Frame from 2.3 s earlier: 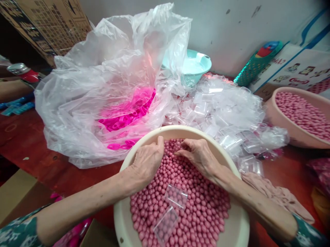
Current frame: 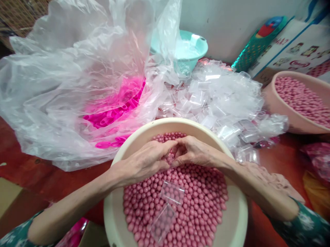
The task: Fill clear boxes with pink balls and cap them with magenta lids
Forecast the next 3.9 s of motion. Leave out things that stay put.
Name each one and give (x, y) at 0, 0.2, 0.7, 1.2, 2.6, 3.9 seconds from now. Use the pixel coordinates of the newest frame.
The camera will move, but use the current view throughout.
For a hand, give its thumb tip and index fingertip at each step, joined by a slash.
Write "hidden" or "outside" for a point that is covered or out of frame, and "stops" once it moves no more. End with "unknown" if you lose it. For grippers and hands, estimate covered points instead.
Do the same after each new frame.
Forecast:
clear plastic box: (170, 155) (171, 154) (158, 137) (162, 140) stops
clear plastic box: (162, 222) (162, 222) (162, 222) (162, 222) (162, 222) (176, 198)
left hand: (173, 161)/(185, 151) (171, 160)/(182, 145) (161, 132)/(166, 124) (153, 150)/(157, 146) (152, 153)/(155, 154) (154, 196)/(168, 202)
right hand: (174, 165)/(174, 161) (182, 155)/(172, 151) (175, 135)/(173, 139) (170, 141)/(175, 144) (182, 179)/(179, 175) unknown

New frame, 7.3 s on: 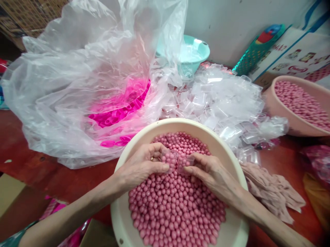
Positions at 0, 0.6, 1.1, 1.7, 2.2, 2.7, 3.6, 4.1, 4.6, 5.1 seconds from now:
clear plastic box: (185, 164) (187, 140) (184, 140) (184, 140) (184, 140) (184, 140) hidden hidden hidden hidden
clear plastic box: (169, 161) (165, 157) (164, 157) (168, 161) (167, 163) (158, 155) hidden hidden hidden hidden
large translucent plastic bag of magenta lids: (98, 84) (98, 84) (98, 84) (98, 84) (98, 84) (98, 84) (98, 84) (96, 90) (97, 89) (89, 91)
left hand: (170, 169)/(171, 160) (168, 163)/(169, 155) (165, 162)/(168, 159) (170, 170)/(176, 162) (168, 169)/(168, 170) (160, 156)/(161, 155) (114, 132)/(118, 131) (114, 145)/(122, 143) (127, 144)/(134, 139) (102, 118)/(103, 110)
right hand: (187, 166)/(190, 172) (192, 150)/(189, 146) (186, 179)/(181, 172) (171, 153)/(167, 154) (171, 160)/(170, 171) (188, 143)/(185, 150) (194, 175)/(181, 168) (138, 138)/(137, 145) (119, 136)/(124, 133) (114, 105)/(118, 99)

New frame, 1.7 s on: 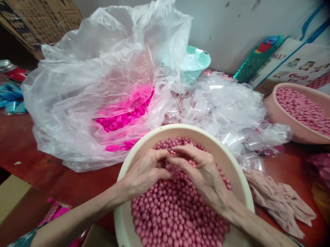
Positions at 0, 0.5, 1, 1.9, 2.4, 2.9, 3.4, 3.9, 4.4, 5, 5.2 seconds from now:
clear plastic box: (171, 167) (169, 168) (161, 160) hidden hidden hidden hidden hidden hidden hidden hidden
large translucent plastic bag of magenta lids: (107, 91) (107, 91) (107, 91) (107, 91) (105, 97) (105, 97) (98, 98) (101, 95) stops
clear plastic box: hidden hidden hidden hidden hidden hidden hidden (200, 108) (208, 152) (189, 177) (188, 181)
clear plastic box: hidden hidden hidden hidden hidden hidden hidden (189, 109) (191, 110) (176, 161) (171, 178)
left hand: (173, 176)/(178, 168) (171, 175)/(170, 176) (163, 161)/(164, 160) (120, 137)/(123, 135) (119, 149)/(126, 148) (131, 148)/(137, 143) (108, 123)/(110, 115) (192, 115)/(189, 115) (191, 115)/(191, 114) (162, 187)/(175, 185) (165, 185)/(170, 182)
right hand: (174, 159)/(170, 159) (174, 166)/(172, 176) (190, 149)/(188, 155) (196, 181)/(184, 174) (142, 143)/(141, 150) (123, 141)/(128, 137) (121, 111)/(124, 105) (198, 110)/(200, 106) (210, 153)/(209, 154) (197, 185)/(189, 186) (190, 184)/(190, 188)

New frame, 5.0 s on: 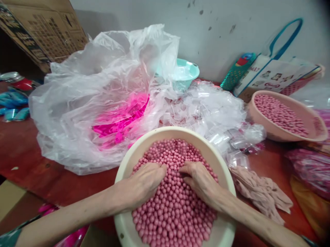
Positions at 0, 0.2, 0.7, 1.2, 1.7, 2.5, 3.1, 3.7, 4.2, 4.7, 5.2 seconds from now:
clear plastic box: (181, 172) (179, 175) (183, 170) (193, 154) (190, 150) (190, 150) (190, 150) (190, 150) hidden hidden hidden
clear plastic box: (169, 159) (165, 175) (164, 174) (162, 175) (168, 172) (175, 177) (181, 181) (188, 176) (199, 157) hidden hidden
left hand: (157, 182)/(169, 180) (160, 182)/(164, 179) (160, 180)/(163, 178) (160, 184)/(166, 169) (167, 179)/(173, 174) (161, 186)/(172, 182) (159, 184)/(166, 170) (158, 188)/(168, 172) (155, 191)/(166, 174) (152, 190)/(168, 178) (216, 141)/(217, 140)
right hand: (189, 180)/(181, 182) (182, 180)/(182, 183) (183, 180)/(190, 181) (190, 153)/(192, 159) (176, 175)/(177, 178) (179, 186)/(168, 185) (177, 181)/(186, 187) (186, 175)/(188, 178) (201, 159)/(203, 165) (227, 143)/(235, 136) (216, 140)/(220, 133)

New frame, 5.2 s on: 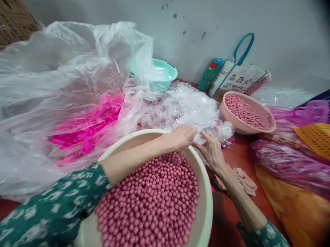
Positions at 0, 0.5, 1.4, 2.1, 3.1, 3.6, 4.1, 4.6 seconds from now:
clear plastic box: (201, 138) (196, 137) (158, 190) (165, 187) (166, 190) (171, 174) (169, 162) (169, 162)
clear plastic box: hidden (186, 128) (145, 186) hidden hidden (146, 182) (147, 183) (174, 195)
left hand: (193, 142)/(194, 140) (183, 130)/(191, 127) (139, 192)/(149, 185) (138, 193)/(148, 179) (141, 199)/(150, 186) (140, 198)/(148, 172) (148, 186)/(149, 182) (128, 209)/(143, 186)
right hand: (195, 140)/(198, 133) (196, 139)/(194, 138) (159, 197)/(162, 200) (163, 193)/(161, 188) (163, 199)/(168, 200) (170, 178)/(171, 179) (163, 180)/(168, 171) (190, 195)/(183, 196)

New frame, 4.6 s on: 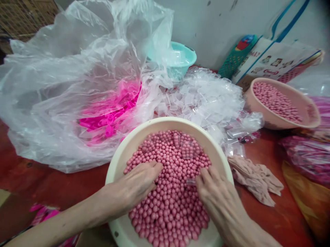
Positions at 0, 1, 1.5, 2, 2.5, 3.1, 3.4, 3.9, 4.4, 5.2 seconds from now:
clear plastic box: (191, 182) (190, 185) (179, 188) (179, 185) (179, 182) (185, 171) (178, 148) (174, 143) hidden hidden
clear plastic box: hidden hidden hidden hidden hidden hidden hidden hidden (227, 145) (241, 152)
left hand: (149, 189)/(163, 170) (151, 186)/(166, 172) (150, 186)/(165, 172) (157, 186)/(172, 176) (169, 191)/(171, 192) (161, 181)/(169, 172) (158, 183)/(169, 167) unknown
right hand: (209, 184)/(200, 185) (194, 190)/(185, 184) (188, 189)/(177, 183) (193, 204)/(174, 185) (179, 190)/(181, 189) (183, 179)/(184, 177) (179, 153)/(182, 156) (187, 141)/(188, 146) (237, 155)/(228, 147) (246, 163)/(239, 158)

